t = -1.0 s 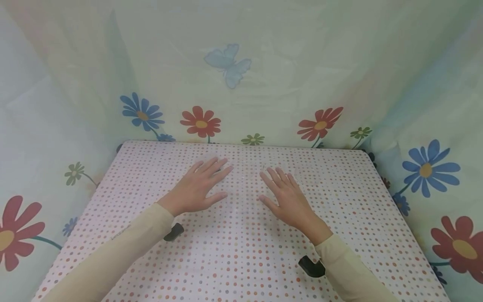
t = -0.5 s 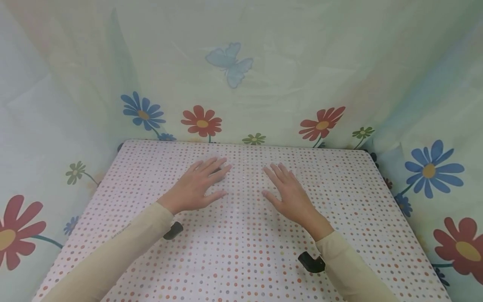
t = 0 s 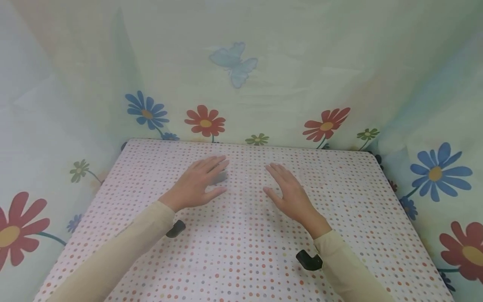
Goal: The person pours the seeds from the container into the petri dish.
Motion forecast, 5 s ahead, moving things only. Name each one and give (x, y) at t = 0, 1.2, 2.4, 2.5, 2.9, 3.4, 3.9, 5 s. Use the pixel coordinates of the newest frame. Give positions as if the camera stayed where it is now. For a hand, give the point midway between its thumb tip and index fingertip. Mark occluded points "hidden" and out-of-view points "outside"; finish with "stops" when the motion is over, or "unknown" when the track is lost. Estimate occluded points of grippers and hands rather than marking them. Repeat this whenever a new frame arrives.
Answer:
left hand: (237, 176) (231, 172) (225, 168) stops

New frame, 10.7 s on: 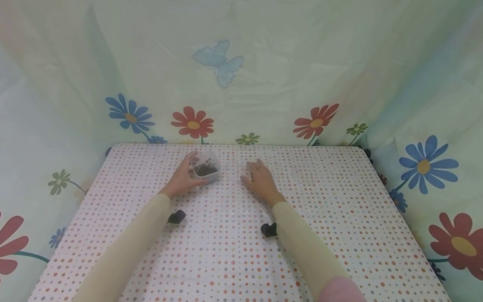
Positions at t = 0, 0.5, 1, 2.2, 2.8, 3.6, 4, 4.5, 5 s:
small clear plastic seed container: (205, 168) (208, 166) (209, 165) (213, 161) (217, 160) (219, 159) stops
left hand: (213, 165) (214, 164) (216, 163) (220, 160) (223, 160) (228, 159) stops

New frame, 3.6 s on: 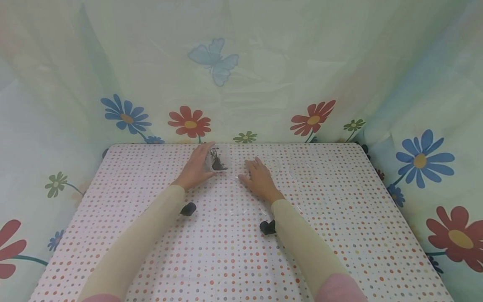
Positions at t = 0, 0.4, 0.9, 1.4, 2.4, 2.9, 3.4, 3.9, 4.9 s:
small clear plastic seed container: (217, 158) (218, 158) (218, 158) (219, 157) (220, 156) (221, 155) (223, 155) (225, 156) (231, 157)
left hand: (226, 158) (226, 158) (226, 157) (229, 156) (231, 155) (233, 154) (234, 154) (237, 153) (242, 158)

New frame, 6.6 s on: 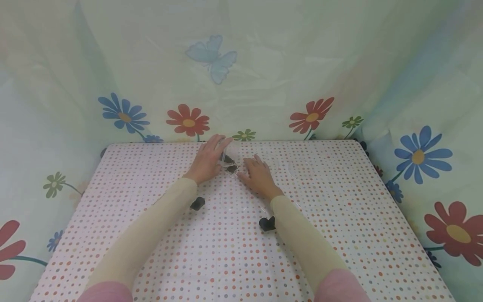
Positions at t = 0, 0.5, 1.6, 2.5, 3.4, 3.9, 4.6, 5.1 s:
small clear plastic seed container: (229, 154) (230, 154) (234, 154) (238, 155) (242, 154) stops
clear petri dish: (235, 167) (239, 165) (256, 165) (264, 166) stops
left hand: (236, 151) (237, 151) (241, 151) (247, 151) (251, 151) stops
right hand: (252, 166) (253, 164) (270, 163) (279, 164) unknown

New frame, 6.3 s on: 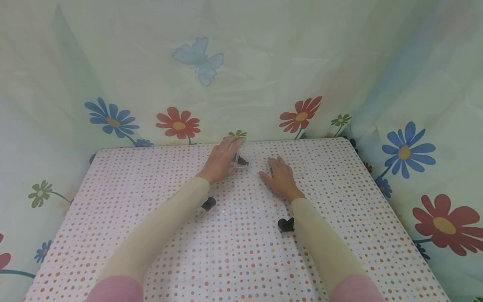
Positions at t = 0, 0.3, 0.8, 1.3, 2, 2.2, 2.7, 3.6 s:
left hand: (250, 153) (252, 152) (254, 152) (256, 151) (258, 150) (259, 150) (260, 151) (263, 151)

